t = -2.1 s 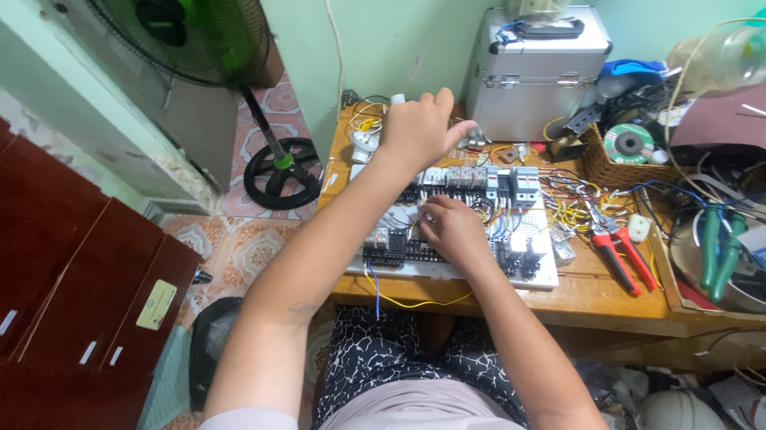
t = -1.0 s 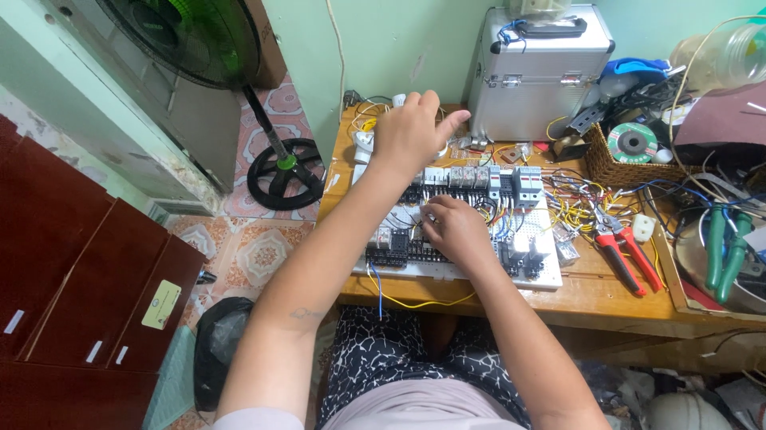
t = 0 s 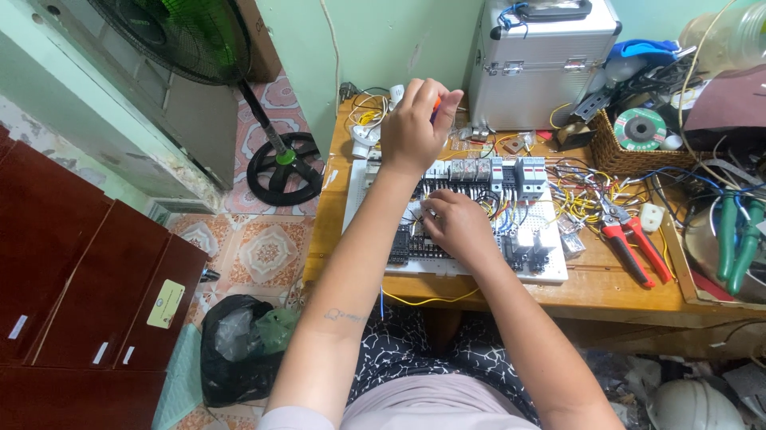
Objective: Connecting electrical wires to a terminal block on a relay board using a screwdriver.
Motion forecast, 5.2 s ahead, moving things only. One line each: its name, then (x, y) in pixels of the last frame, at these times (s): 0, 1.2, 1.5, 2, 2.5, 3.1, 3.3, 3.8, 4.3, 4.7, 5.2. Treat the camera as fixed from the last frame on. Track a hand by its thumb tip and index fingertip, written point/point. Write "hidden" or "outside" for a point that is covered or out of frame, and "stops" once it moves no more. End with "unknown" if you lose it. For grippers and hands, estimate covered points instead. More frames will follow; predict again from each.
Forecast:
left hand: (456, 99)/(445, 103) (444, 106)/(444, 88) (436, 106)/(436, 95) (442, 110)/(444, 91) (435, 111)/(440, 82) (444, 113)/(430, 80) (441, 113)/(427, 80) (441, 116)/(427, 84) (445, 116)/(434, 84) stops
right hand: (424, 216)/(423, 208) (424, 216)/(423, 206) (428, 211)/(427, 206) (435, 210)/(434, 203) (433, 211)/(436, 206) (432, 211)/(437, 207) (433, 210)/(438, 209) (435, 210)/(445, 217) (434, 212)/(444, 214) (430, 214)/(434, 210) (430, 214)/(435, 211)

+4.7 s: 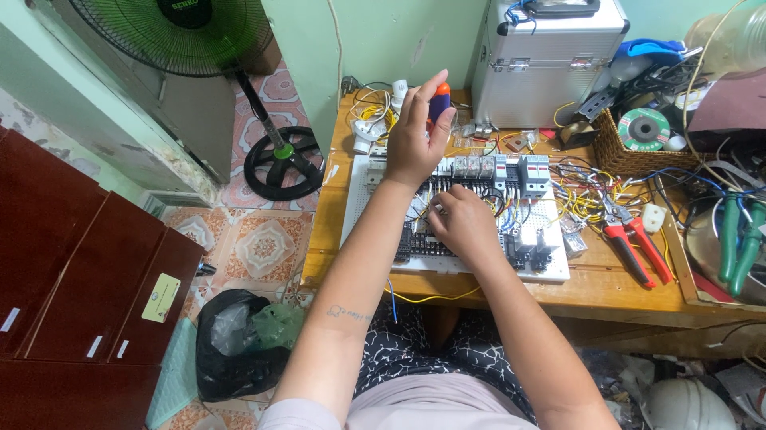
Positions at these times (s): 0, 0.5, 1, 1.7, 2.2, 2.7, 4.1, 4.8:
left hand: (451, 110)/(443, 76) (447, 112)/(444, 79) (464, 116)/(457, 86) (452, 109)/(460, 83) (461, 113)/(462, 85) (468, 115)/(460, 92) (456, 110)/(452, 90) (458, 111)/(450, 90)

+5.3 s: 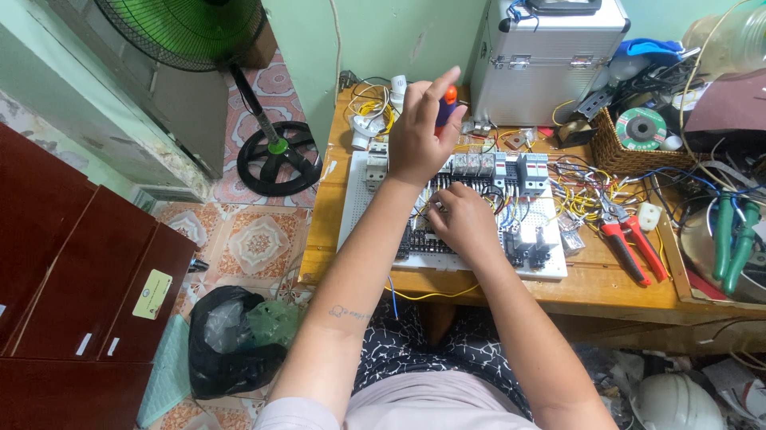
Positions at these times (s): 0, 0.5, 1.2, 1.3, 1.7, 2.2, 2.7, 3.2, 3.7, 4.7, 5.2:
left hand: (461, 108)/(454, 78) (451, 112)/(454, 83) (462, 114)/(457, 88) (463, 114)/(457, 88) (459, 113)/(453, 85) (461, 112)/(455, 85) (457, 110)/(451, 84) (448, 103)/(451, 78) (459, 104)/(459, 83) (441, 105)/(458, 85) (459, 107)/(451, 95)

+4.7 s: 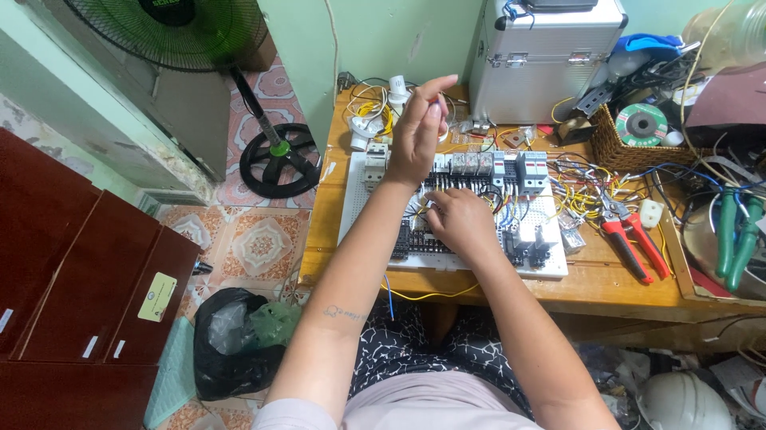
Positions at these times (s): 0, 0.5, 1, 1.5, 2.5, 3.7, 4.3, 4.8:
screwdriver with blue and orange handle: (432, 115) (429, 116) (437, 115) (441, 109) (426, 113) (437, 113) (446, 108) (445, 107)
left hand: (437, 105)/(454, 84) (455, 107)/(446, 95) (456, 109)/(449, 87) (439, 106)/(450, 84) (448, 112)/(423, 82) (458, 116)/(440, 83) (457, 113)/(457, 77) (456, 110)/(458, 83)
right hand: (432, 209)/(429, 196) (432, 210)/(430, 207) (432, 211)/(438, 211) (432, 211)/(439, 211) (436, 205)/(442, 210) (446, 208)/(450, 214) (442, 208)/(446, 204) (440, 208)/(445, 211)

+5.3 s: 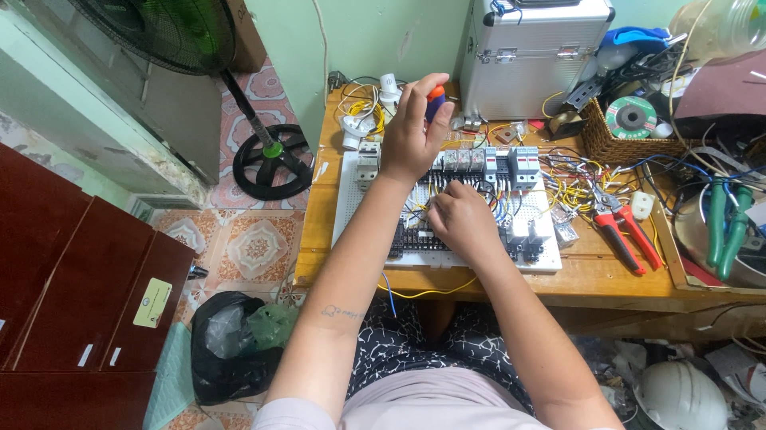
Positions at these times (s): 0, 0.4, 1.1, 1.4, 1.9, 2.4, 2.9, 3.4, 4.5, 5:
left hand: (450, 109)/(444, 81) (447, 109)/(431, 91) (449, 112)/(448, 92) (458, 115)/(441, 110) (451, 115)/(455, 86) (456, 118)/(434, 95) (456, 118)/(435, 94) (454, 116)/(434, 91) (449, 114)/(455, 80) (449, 107)/(455, 84)

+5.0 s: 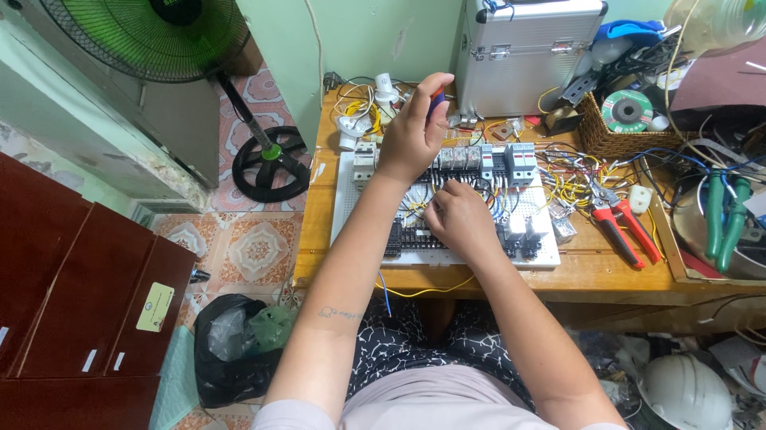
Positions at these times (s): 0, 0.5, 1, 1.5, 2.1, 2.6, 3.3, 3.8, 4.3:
left hand: (442, 106)/(447, 82) (444, 108)/(440, 83) (447, 106)/(435, 81) (442, 111)/(438, 72) (457, 115)/(438, 85) (447, 107)/(437, 76) (457, 116)/(437, 85) (453, 115)/(442, 78) (438, 109)/(446, 77)
right hand: (432, 205)/(442, 213) (431, 205)/(438, 209) (432, 205)/(442, 213) (432, 205)/(441, 213) (431, 205)/(440, 212) (431, 205)/(440, 211) (431, 205)/(441, 212) (432, 204)/(439, 183) (431, 203)/(441, 204)

